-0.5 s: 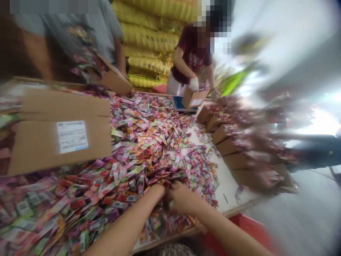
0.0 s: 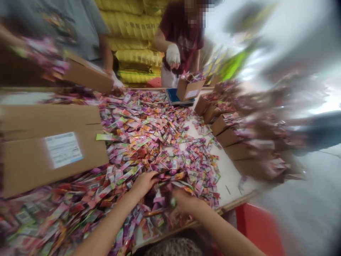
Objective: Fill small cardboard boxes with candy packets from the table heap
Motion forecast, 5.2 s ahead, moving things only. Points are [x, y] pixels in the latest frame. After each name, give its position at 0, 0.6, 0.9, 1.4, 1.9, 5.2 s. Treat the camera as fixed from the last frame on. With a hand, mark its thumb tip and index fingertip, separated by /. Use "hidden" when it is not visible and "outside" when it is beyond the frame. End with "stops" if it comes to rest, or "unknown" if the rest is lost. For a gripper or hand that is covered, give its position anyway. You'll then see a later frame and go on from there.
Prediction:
small cardboard box with white label: [165, 201] [169, 203] [175, 201] [175, 199] [203, 149] hidden
small cardboard box with white label: [53, 146] [53, 146] [53, 146] [53, 146] [53, 146] [164, 243]
left hand: [157, 178]/[160, 170] [161, 185]/[166, 181] [158, 188]/[163, 182] [151, 180]/[154, 178] [179, 139]/[187, 144] [139, 245]/[134, 230]
right hand: [174, 219]/[169, 196] [177, 195]/[169, 192] [192, 165]/[189, 159] unknown

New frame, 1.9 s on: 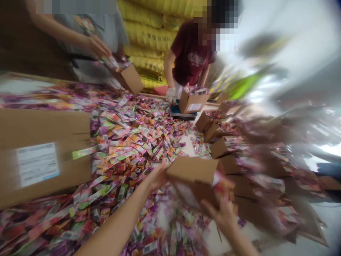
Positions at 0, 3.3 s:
small cardboard box with white label: [43, 155] outside
left hand: [167, 162]/[178, 169] outside

